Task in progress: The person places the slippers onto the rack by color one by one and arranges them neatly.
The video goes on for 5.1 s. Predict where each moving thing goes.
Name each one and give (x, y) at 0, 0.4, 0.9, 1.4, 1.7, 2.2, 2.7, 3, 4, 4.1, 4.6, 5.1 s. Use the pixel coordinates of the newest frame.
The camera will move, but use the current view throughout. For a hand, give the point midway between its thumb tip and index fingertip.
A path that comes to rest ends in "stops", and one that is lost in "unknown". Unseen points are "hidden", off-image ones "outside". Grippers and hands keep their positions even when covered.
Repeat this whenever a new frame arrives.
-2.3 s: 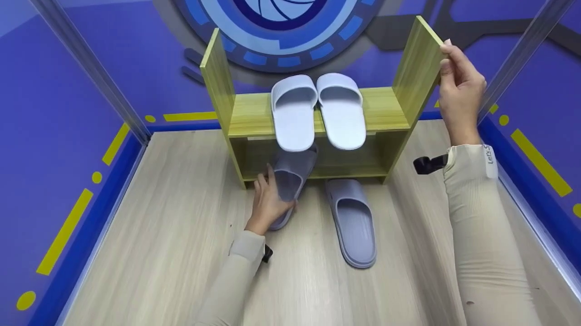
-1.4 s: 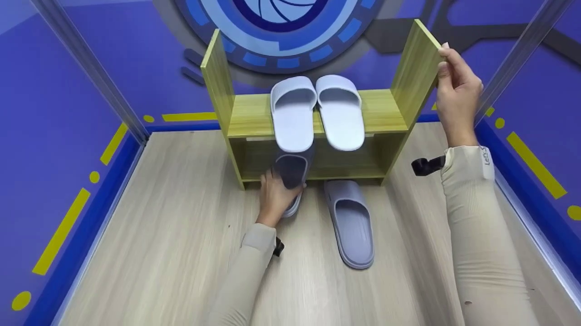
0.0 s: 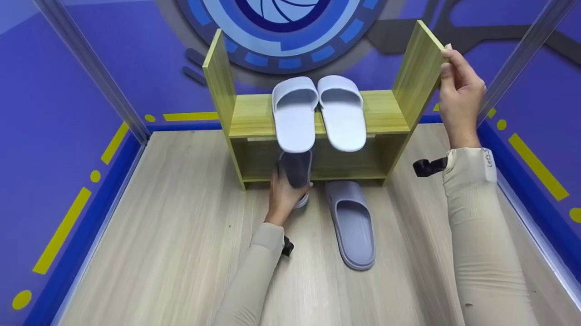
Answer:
left hand: (299, 176) (302, 172) (303, 170) (300, 170) (289, 168) (255, 139) (208, 86) (206, 70) (217, 65) stops
right hand: (442, 62) (441, 62) (442, 61) (442, 61) (453, 63) (434, 125) (388, 186) (372, 204) (357, 223) stops

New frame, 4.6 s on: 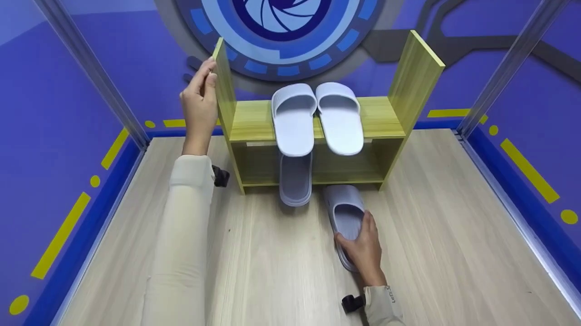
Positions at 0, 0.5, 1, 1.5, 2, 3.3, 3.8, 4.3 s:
gray slipper: (349, 227) (348, 228) (345, 229) (346, 230) (346, 232) (347, 212) (345, 199) (340, 188)
right hand: (356, 225) (354, 226) (353, 227) (355, 230) (356, 234) (357, 215) (353, 201) (347, 191)

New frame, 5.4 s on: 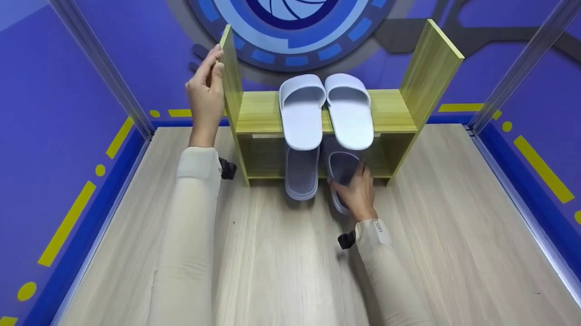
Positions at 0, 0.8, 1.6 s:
right hand: (350, 173) (347, 162) (345, 158)

